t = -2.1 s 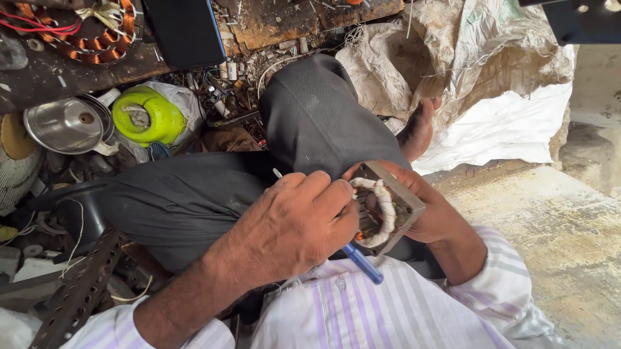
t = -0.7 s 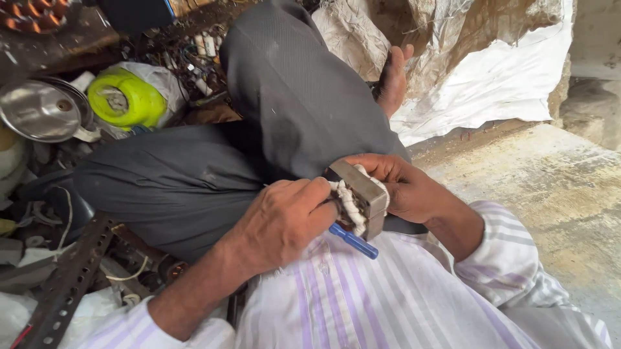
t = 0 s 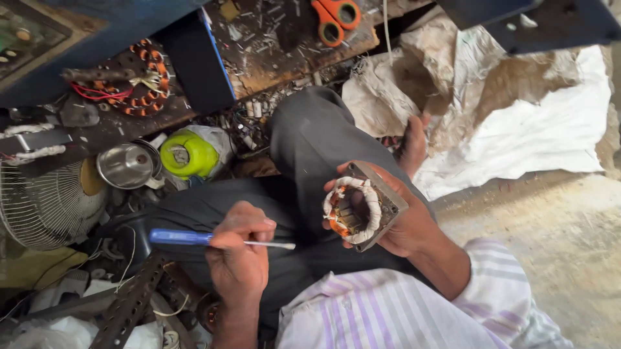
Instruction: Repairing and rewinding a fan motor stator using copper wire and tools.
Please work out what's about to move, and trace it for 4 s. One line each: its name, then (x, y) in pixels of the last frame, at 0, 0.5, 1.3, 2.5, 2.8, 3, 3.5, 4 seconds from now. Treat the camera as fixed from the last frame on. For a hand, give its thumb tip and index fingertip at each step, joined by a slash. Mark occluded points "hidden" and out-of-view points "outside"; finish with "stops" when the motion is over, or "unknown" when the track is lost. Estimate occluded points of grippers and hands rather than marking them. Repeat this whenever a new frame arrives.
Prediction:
square metal stator with white-wrapped windings: (364, 207) (361, 191) (361, 193) (359, 189) stops
blue-handled screwdriver: (215, 239) (262, 259) (310, 230) (268, 256) (273, 247) (282, 248) (255, 245) (283, 250)
left hand: (216, 243)/(261, 230) (321, 213)/(312, 203) (326, 205)/(327, 186) (319, 205)/(312, 205) (311, 198)/(309, 198) (315, 199)/(309, 200) (309, 201)/(297, 202) (315, 203)/(309, 200)
right hand: (366, 192)/(342, 167) (364, 175)/(338, 154) (362, 184)/(341, 156) (355, 177)/(339, 154) stops

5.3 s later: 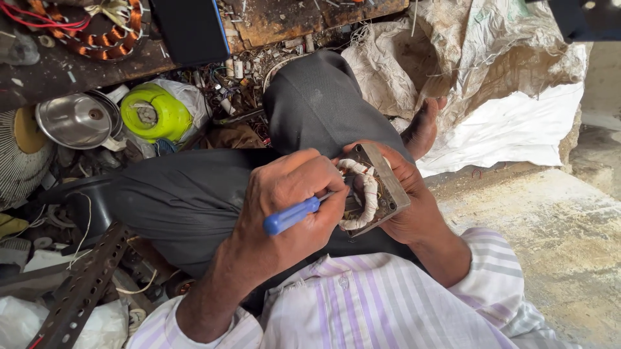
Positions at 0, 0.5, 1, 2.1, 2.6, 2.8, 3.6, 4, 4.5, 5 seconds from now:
square metal stator with white-wrapped windings: (372, 190) (365, 191) (357, 189) (356, 206) outside outside (356, 275) (349, 261) (340, 267) (343, 257)
blue-handled screwdriver: (305, 208) (258, 221) (309, 182) (310, 189) outside outside (278, 292) (298, 295) (286, 283) (282, 280)
left hand: (341, 185)/(327, 190) (315, 203)/(304, 203) (323, 175)/(328, 163) (330, 206)/(325, 200) (237, 347)/(237, 324) outside (308, 314)/(287, 301) (294, 295)/(291, 286) (291, 282)/(287, 277) (301, 283)/(290, 277)
right hand: (361, 186)/(350, 152) (369, 179)/(351, 151) (360, 189)/(353, 151) (361, 196)/(347, 174) outside/(328, 300) outside/(325, 317) (348, 262)/(321, 259) (339, 254)/(323, 248) (335, 265)/(316, 237) (340, 252)/(320, 226)

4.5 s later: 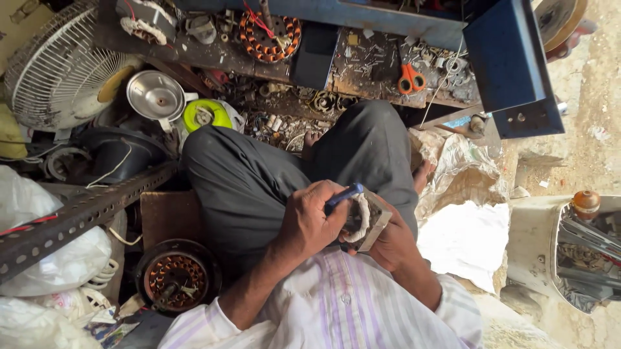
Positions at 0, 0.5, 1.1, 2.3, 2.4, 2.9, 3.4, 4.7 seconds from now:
square metal stator with white-wrapped windings: (365, 219) (366, 218) (365, 222) (386, 67) (375, 59) (352, 53) (367, 55) (378, 43)
blue-handled screwdriver: (339, 199) (335, 198) (341, 204) (275, 168) (279, 161) (255, 125) (366, 51) hidden
left hand: (344, 197)/(342, 194) (348, 204)/(343, 196) (344, 210)/(341, 210) (273, 179)/(278, 172) (275, 171)/(281, 166) (258, 136)/(269, 137) (361, 62)/(359, 54) unknown
right hand: (363, 215)/(353, 194) (365, 211)/(355, 190) (365, 216)/(358, 194) (393, 69)/(396, 50) (391, 69)/(387, 43) (376, 61)/(363, 43) (385, 71)/(382, 48) (399, 128)/(407, 109)

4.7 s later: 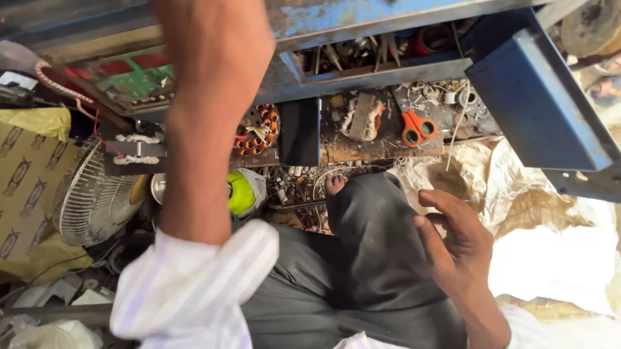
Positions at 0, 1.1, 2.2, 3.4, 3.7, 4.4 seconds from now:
small copper wire coil: hidden (375, 233) (379, 220) (374, 222) (377, 226) (368, 246)
right hand: (420, 219)/(427, 194) (405, 234)/(390, 206) (408, 213)/(388, 208) (406, 217)/(387, 210) (389, 244)/(383, 230) (380, 259)/(373, 249)

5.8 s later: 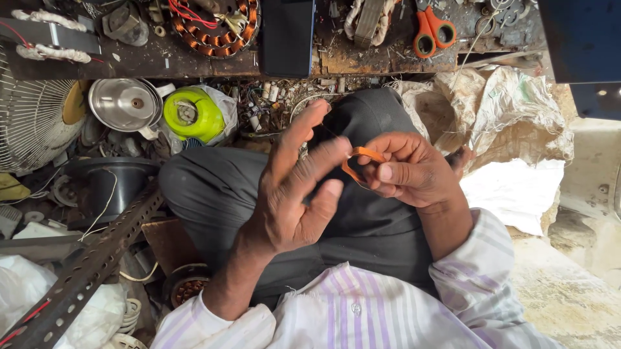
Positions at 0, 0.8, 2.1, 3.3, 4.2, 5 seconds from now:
small copper wire coil: (364, 166) (346, 230) (364, 291) (334, 301) (343, 290) (345, 293)
left hand: (337, 174)/(351, 150) (329, 226)/(333, 210) (288, 340)/(282, 328) (318, 334)/(323, 297) (294, 288)/(293, 282) (313, 301)/(302, 297)
right hand: (386, 169)/(367, 158) (367, 254)/(362, 254) (370, 303)/(374, 296) (353, 337)/(353, 306) (387, 274)/(374, 320) (385, 276)/(380, 317)

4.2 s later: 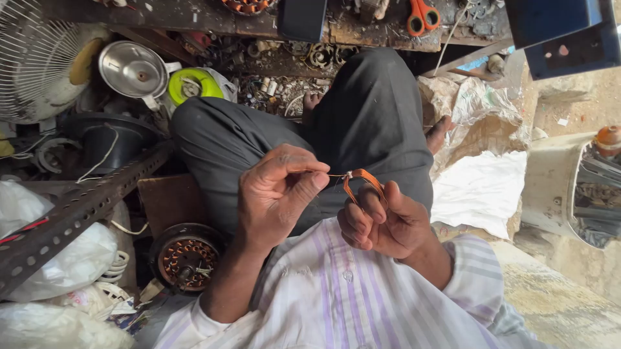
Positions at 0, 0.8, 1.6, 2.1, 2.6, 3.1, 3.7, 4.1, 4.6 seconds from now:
small copper wire coil: (363, 187) (364, 191) (369, 197) (365, 198) (343, 193) (339, 200) (348, 183) (346, 185) (344, 191)
left hand: (325, 176)/(324, 169) (340, 187)/(333, 178) (350, 197)/(342, 191) (353, 204)/(339, 161) (335, 182)/(327, 161) (334, 185)/(330, 160) (323, 194)/(318, 172) (321, 173)/(316, 168) (305, 159)/(300, 160)
right hand: (398, 181)/(386, 223) (395, 185)/(390, 226) (397, 194)/(394, 233) (391, 192)/(388, 232) (377, 193)/(356, 213) (363, 197)/(350, 215) (375, 187)/(367, 200) (373, 188)/(363, 202) (373, 190)/(355, 206)

